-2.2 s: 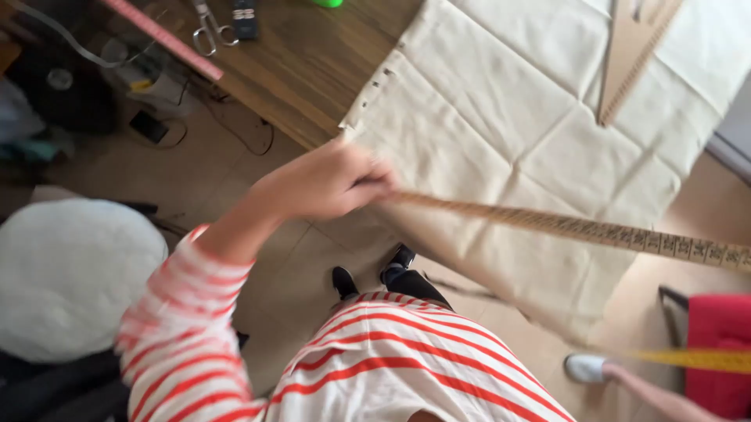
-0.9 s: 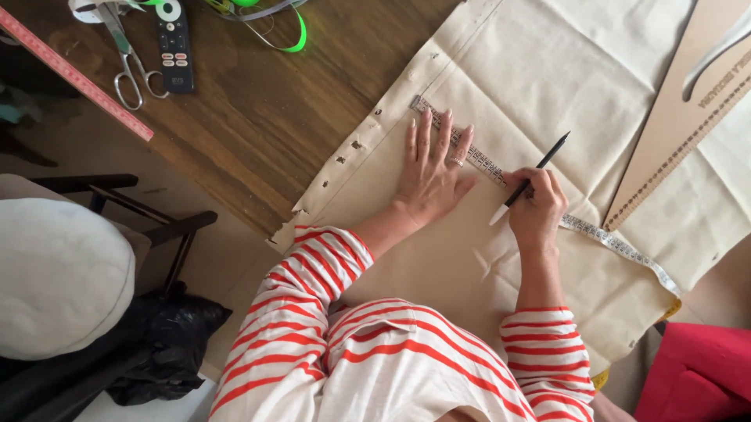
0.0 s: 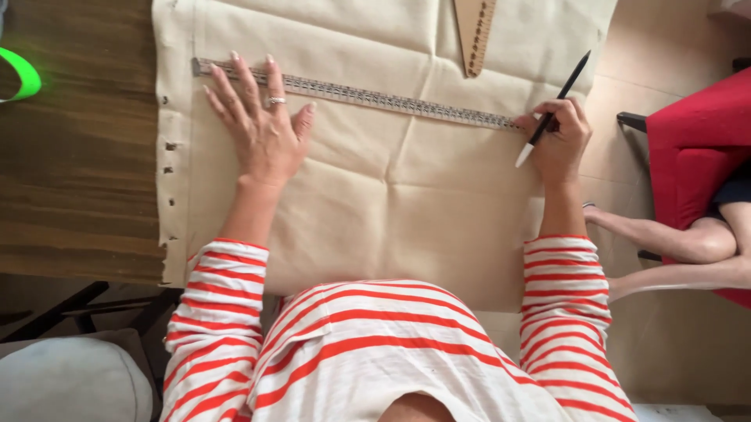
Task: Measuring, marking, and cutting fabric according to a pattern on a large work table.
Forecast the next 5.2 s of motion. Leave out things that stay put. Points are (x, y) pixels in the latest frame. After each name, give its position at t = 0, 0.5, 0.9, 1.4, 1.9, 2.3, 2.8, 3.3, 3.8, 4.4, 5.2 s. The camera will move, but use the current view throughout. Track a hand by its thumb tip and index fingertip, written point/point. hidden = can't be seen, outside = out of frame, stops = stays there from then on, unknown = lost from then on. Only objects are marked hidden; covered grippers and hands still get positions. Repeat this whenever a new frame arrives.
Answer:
yellow and white measuring tape: (381, 101) (380, 100) (376, 103) (376, 101) (384, 117) (389, 194) (380, 200) (380, 205) (372, 193) (375, 192) (381, 198)
black pen with white cap: (553, 109) (516, 70) (552, 95) (549, 93) (490, 166) (470, 248) (468, 248) (466, 249) (433, 197) (527, 217) (521, 259)
left hand: (312, 102)/(271, 58) (315, 102)/(271, 58) (314, 100)/(271, 57) (315, 99)/(270, 55) (316, 118)/(274, 75) (317, 201)/(270, 169) (318, 205)/(254, 174) (315, 208)/(249, 180) (310, 216)/(250, 182) (311, 213)/(251, 183) (268, 199)/(237, 184)
right hand: (515, 113)/(538, 110) (493, 71)/(492, 78) (514, 78)/(522, 100) (509, 78)/(518, 100) (494, 145)/(485, 134) (464, 222)/(459, 221) (460, 222)/(453, 227) (454, 225)/(450, 228) (423, 182)/(395, 187) (473, 197)/(490, 214) (516, 216)/(520, 205)

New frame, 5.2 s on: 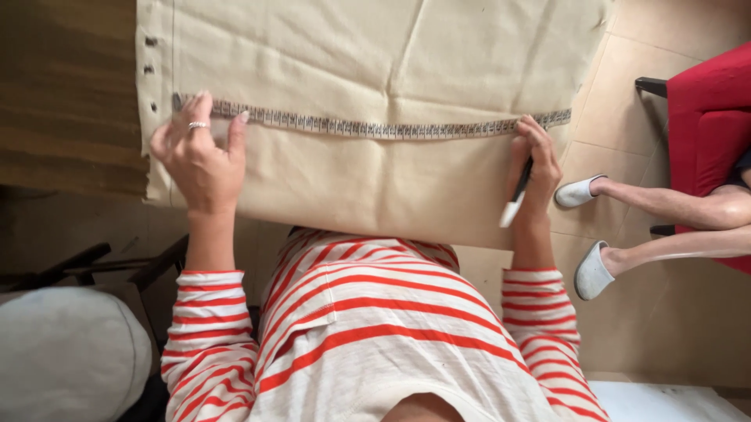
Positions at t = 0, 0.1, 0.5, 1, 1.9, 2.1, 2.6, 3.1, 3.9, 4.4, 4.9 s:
yellow and white measuring tape: (373, 129) (374, 128) (382, 130) (393, 176) stops
black pen with white cap: (521, 185) (514, 179) (500, 145) outside (450, 109) (445, 177) (452, 199) (479, 207) outside outside outside
wooden tailor's set square: outside outside outside outside outside (443, 4) (446, 61) (443, 51) (442, 15) (446, 10) (436, 30)
left hand: (250, 115)/(216, 97) (249, 97)/(219, 79) (473, 3)/outside outside (460, 22)/outside (431, 128)/(453, 41) (428, 170)/(455, 62) (426, 172)/(457, 70) (423, 167)/(459, 64) (418, 168)/(457, 66) (417, 170)/(455, 69)
right hand: (517, 138)/(521, 125) (497, 144)/(513, 123) (478, 138)/(497, 112) outside (451, 108)/(456, 78) (422, 165)/(438, 151) (431, 185)/(446, 171) (476, 180)/(482, 151) outside outside outside

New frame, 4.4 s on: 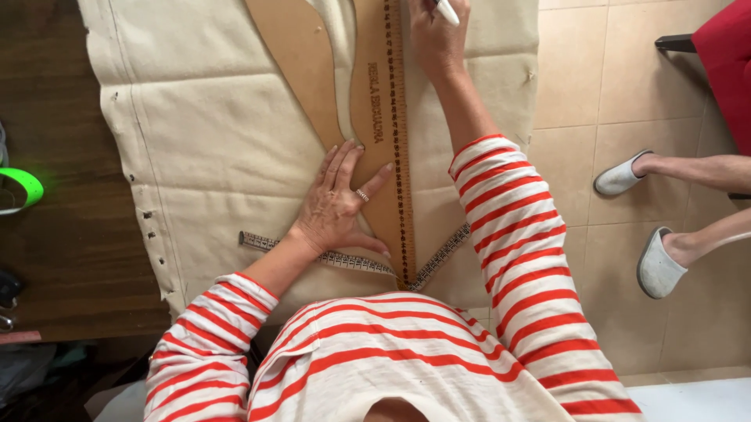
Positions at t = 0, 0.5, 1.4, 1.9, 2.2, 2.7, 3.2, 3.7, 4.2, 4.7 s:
yellow and white measuring tape: (370, 265) (370, 265) (370, 265) (370, 265) (370, 265) (329, 121) (281, 211) (295, 213) (293, 208) (276, 210)
black pen with white cap: (444, 8) (439, 69) (552, 248) (546, 164) (531, 93) (401, 118) (413, 197) (434, 213) (442, 201) (429, 191)
wooden tailor's set square: (371, 117) (368, 136) (317, 57) stops
cream fabric: (293, 147) (293, 147) (324, 202) (318, 191) (326, 205) (266, 196) stops
left hand: (387, 256)/(391, 167) (386, 259)/(390, 170) (192, 251)/(151, 262) (165, 163)/(156, 183) (132, 95)/(122, 104) (263, 109)/(249, 93) (128, 226)/(144, 231) (205, 244)/(167, 215) (207, 256)/(159, 209) (185, 264)/(163, 214)
right hand: outside/(431, 12) (416, 76)/(409, 85) (532, 226)/(534, 230) (539, 146)/(544, 154) (523, 84)/(531, 87) (403, 125)/(398, 124) (413, 200)/(391, 195) (419, 209)/(417, 208) (426, 199)/(426, 194) (414, 191)/(413, 194)

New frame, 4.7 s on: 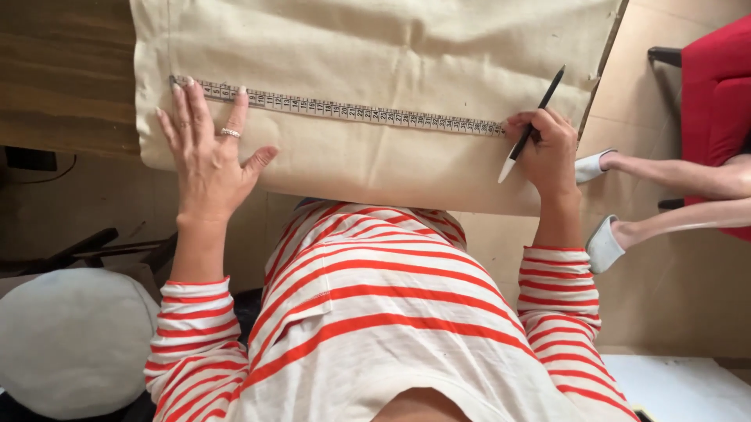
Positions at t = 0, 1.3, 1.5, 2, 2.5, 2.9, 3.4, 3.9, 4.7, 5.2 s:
yellow and white measuring tape: (364, 114) (487, 21) outside outside (305, 19) stops
black pen with white cap: (530, 124) outside outside outside outside (442, 227) (499, 190) (618, 36) outside (479, 135)
wooden tailor's set square: outside outside outside outside outside (424, 51) (412, 53) stops
cream fabric: (375, 94) (375, 94) (375, 94) (375, 94) (375, 94) (375, 94) (375, 94) (361, 75) (340, 81) (313, 102)
left hand: (278, 149)/(245, 87) (494, 111)/(492, 109) (395, 47)/(399, 26) outside (358, 19)/outside (291, 24)/outside (395, 181)/(420, 173) (213, 1)/outside outside (408, 136)/(365, 90)
right hand: (512, 122)/(512, 125) outside outside outside (510, 3)/outside (407, 213)/(432, 217) (458, 194)/(496, 180) (567, 29)/(621, 27) outside (470, 116)/(478, 119)

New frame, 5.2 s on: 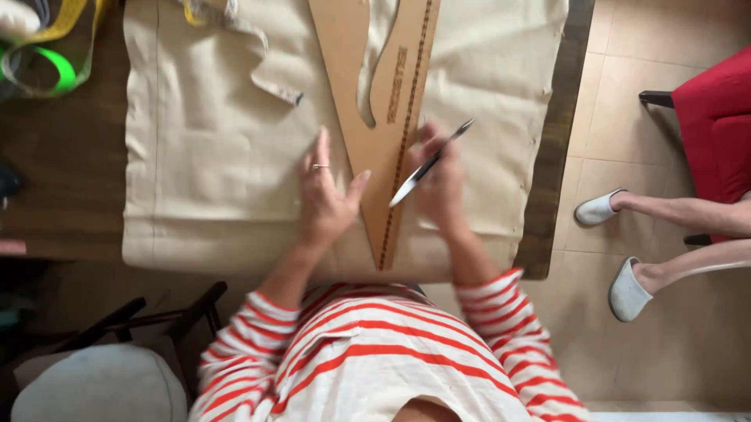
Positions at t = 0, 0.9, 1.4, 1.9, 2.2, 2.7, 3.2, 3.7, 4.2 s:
black pen with white cap: (431, 163) (400, 224) (397, 221) (386, 299) (389, 301) (471, 202) (470, 4) (482, 174) (495, 355)
wooden tailor's set square: (375, 105) (378, 131) (377, 131) (379, 146) (378, 149) (379, 129) (389, 108) (389, 126) (388, 162)
left hand: (361, 167)/(314, 125) (376, 182)/(353, 195) (377, 186)/(356, 204) (373, 183)/(356, 200) (372, 182)/(355, 194) (372, 179)/(350, 196) (373, 179)/(349, 187) (368, 178)/(346, 179) (369, 170)/(351, 187)
right hand: (419, 145)/(428, 148) (363, 237)/(393, 219) (360, 235)/(391, 215) (358, 311)/(380, 299) (394, 303)/(382, 303) (448, 180)/(441, 176) outside (487, 34)/(493, 38) (459, 308)/(448, 306)

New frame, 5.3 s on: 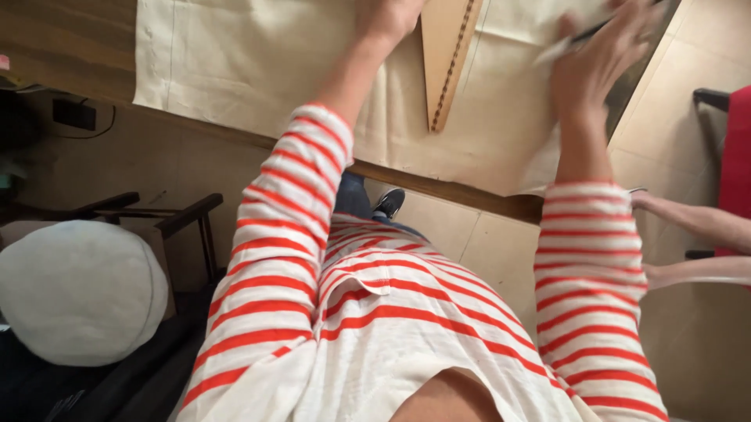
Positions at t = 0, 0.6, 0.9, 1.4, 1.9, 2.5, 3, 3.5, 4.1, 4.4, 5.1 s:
black pen with white cap: (593, 30) (450, 192) (436, 201) (456, 201) (505, 97) (501, 268) (436, 178) outside outside hidden hidden
wooden tailor's set square: hidden (435, 83) (429, 79) (425, 68) (427, 74) (426, 85) outside outside outside outside hidden
cream fabric: (387, 94) (322, 73) stops
metal scissors: outside outside outside outside outside outside outside outside outside outside (252, 70)
right hand: (575, 14)/outside (413, 187)/(433, 194) (411, 182)/(429, 193) (433, 188)/(448, 179) (491, 72)/(489, 81) (459, 236)/(460, 240) (413, 176)/(458, 152) outside outside outside (292, 122)/(280, 121)

